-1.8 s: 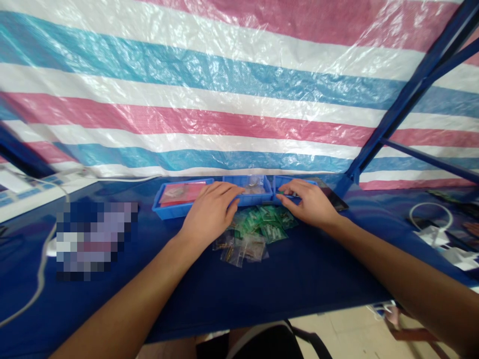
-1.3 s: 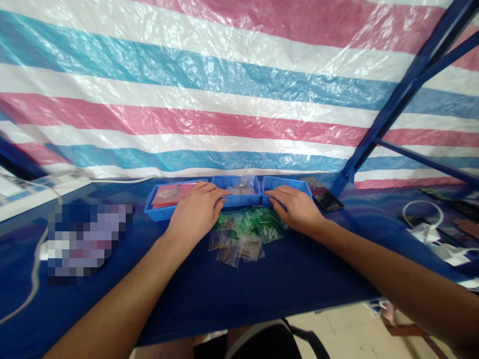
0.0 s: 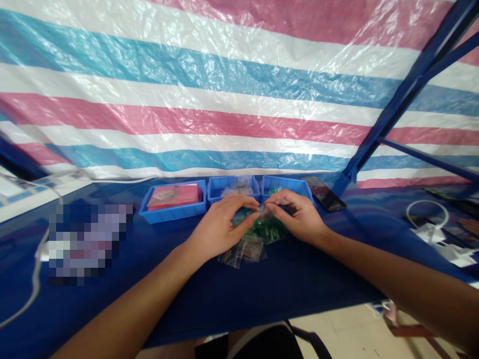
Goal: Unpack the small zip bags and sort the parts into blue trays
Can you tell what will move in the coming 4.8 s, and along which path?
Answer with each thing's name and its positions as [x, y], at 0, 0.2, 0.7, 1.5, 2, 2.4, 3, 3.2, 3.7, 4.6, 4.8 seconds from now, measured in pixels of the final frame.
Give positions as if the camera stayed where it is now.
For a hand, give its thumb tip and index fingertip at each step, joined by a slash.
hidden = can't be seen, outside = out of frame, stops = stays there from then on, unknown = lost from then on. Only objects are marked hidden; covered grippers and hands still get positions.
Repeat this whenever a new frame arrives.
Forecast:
clear zip bag of metal parts: [262, 212] [263, 213] [260, 206] [260, 207] [261, 210] [252, 201] [241, 185] [241, 184] hidden hidden hidden
zip bag of green parts: hidden hidden hidden hidden hidden hidden hidden [254, 220] [255, 207] stops
left hand: [258, 217]/[261, 208] [258, 217]/[259, 198] [253, 206]/[259, 205] [252, 205]/[257, 202] [258, 214]/[260, 211] [254, 205]/[254, 214] [232, 190]/[233, 193] [236, 194]/[239, 196] [252, 209]/[252, 179] [256, 213]/[257, 183] [257, 214]/[255, 182]
right hand: [269, 209]/[267, 207] [268, 211]/[265, 200] [268, 211]/[262, 210] [272, 205]/[259, 197] [268, 208]/[267, 212] [270, 209]/[265, 189] [262, 230]/[258, 229] [260, 236]/[253, 232] [268, 212]/[259, 203] [267, 212]/[264, 202] [267, 212]/[264, 194]

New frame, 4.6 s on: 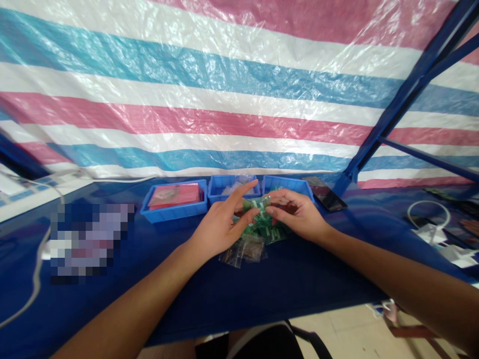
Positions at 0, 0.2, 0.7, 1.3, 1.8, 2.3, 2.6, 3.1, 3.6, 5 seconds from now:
zip bag of green parts: [259, 206] [259, 207] [258, 201] [262, 202] [265, 204] [262, 206] [261, 208] [258, 202] [279, 191] [282, 192]
left hand: [256, 213]/[258, 183] [258, 213]/[256, 181] [253, 207]/[259, 201] [258, 220]/[263, 189] [253, 207]/[258, 199] [255, 206]/[257, 198] [264, 227]/[264, 196] [260, 213]/[263, 218] [264, 231]/[261, 212] [249, 218]/[257, 211]
right hand: [268, 212]/[265, 202] [267, 212]/[265, 194] [273, 202]/[264, 199] [274, 198]/[272, 205] [277, 194]/[283, 207] [269, 209]/[270, 211] [273, 205]/[270, 208] [271, 216]/[262, 213] [283, 189]/[278, 183] [270, 214]/[264, 212]

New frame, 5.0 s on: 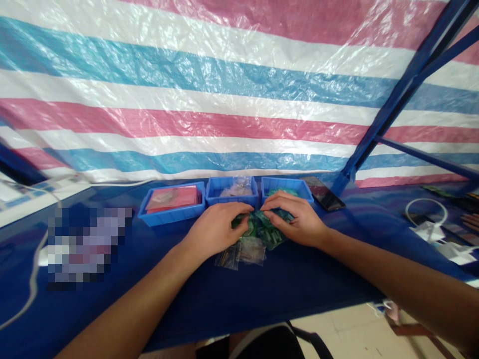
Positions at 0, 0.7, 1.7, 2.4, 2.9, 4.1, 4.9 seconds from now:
zip bag of green parts: [256, 216] [260, 205] [260, 206] [260, 203] [259, 204] [261, 209] [273, 184]
left hand: [248, 220]/[255, 212] [258, 217]/[256, 195] [256, 214]/[258, 208] [252, 210]/[256, 203] [263, 222]/[257, 187] [249, 214]/[262, 206] [263, 222]/[261, 216]
right hand: [268, 215]/[262, 213] [264, 216]/[264, 201] [267, 211]/[267, 217] [272, 195]/[269, 207] [266, 205]/[278, 218] [268, 205]/[275, 214] [285, 181]/[287, 190]

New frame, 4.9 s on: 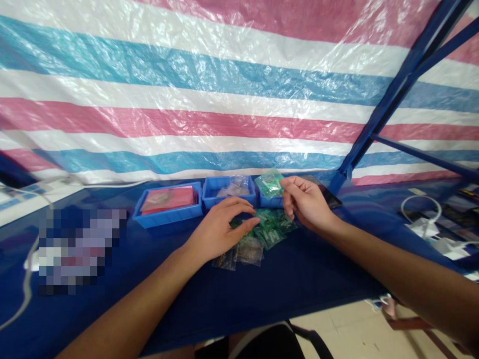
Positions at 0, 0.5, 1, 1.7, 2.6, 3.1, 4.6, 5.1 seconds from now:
zip bag of green parts: hidden [248, 230] [259, 216] [256, 202] [258, 207] [260, 212] [259, 207] [260, 204]
left hand: [260, 222]/[259, 216] [264, 239]/[262, 228] [260, 226]/[263, 216] [249, 208]/[246, 201] [255, 213]/[253, 209] [246, 210]/[261, 207] [254, 219]/[263, 207] [258, 216]/[254, 193]
right hand: [282, 180]/[284, 189] [285, 180]/[284, 178] [280, 183]/[279, 180] [266, 203]/[266, 195] [264, 208]/[270, 220] [265, 201]/[267, 211] [264, 203]/[275, 214] [266, 203]/[275, 213]

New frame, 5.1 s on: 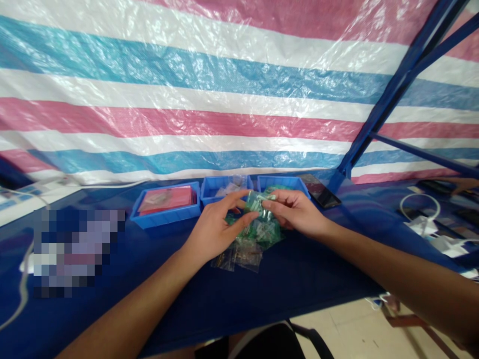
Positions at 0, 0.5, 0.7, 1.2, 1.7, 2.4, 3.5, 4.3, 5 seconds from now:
zip bag of green parts: [258, 204] [270, 189] [272, 190] [275, 191] hidden hidden hidden hidden hidden
zip bag of green parts: hidden [252, 235] [250, 234] [257, 210] [258, 206] [254, 209] [256, 203] [248, 198] [252, 205]
left hand: [256, 216]/[252, 193] [265, 249]/[270, 227] [264, 250]/[266, 225] [255, 223]/[254, 195] [252, 215]/[256, 204] [252, 209]/[249, 196] [254, 210]/[250, 207] [251, 207]/[251, 201] [261, 222]/[259, 205]
right hand: [265, 203]/[273, 213] [274, 190]/[277, 184] [274, 192]/[274, 191] [265, 231]/[260, 202] [267, 213]/[261, 212] [262, 214]/[259, 196] [263, 210]/[261, 209] [263, 208]/[264, 198] [261, 217]/[260, 208]

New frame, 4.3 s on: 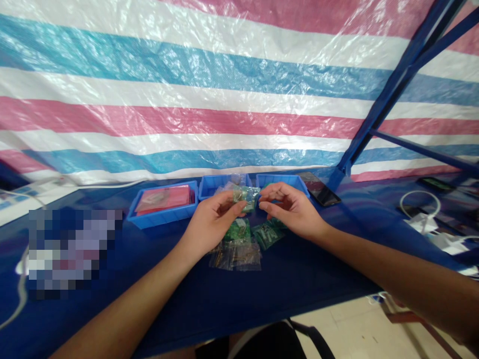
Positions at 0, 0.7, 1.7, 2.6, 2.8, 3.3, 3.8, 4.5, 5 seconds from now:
zip bag of green parts: [246, 197] [250, 205] [272, 189] [269, 190] [269, 190] hidden hidden hidden hidden
zip bag of green parts: hidden hidden [267, 237] [273, 237] [272, 240] [259, 207] stops
left hand: [249, 206]/[249, 200] [259, 221]/[257, 204] [267, 253]/[273, 233] [266, 251]/[272, 253] [268, 250]/[280, 252] [255, 220]/[263, 217] [256, 221]/[266, 204] [259, 226]/[262, 200] [254, 214]/[251, 219]
right hand: [261, 207]/[262, 197] [259, 216]/[259, 208] [268, 199]/[265, 185] [266, 201]/[262, 186] [267, 204]/[260, 189] [266, 211]/[258, 194] [264, 205]/[262, 186] [262, 202]/[276, 214] [263, 213]/[264, 211]

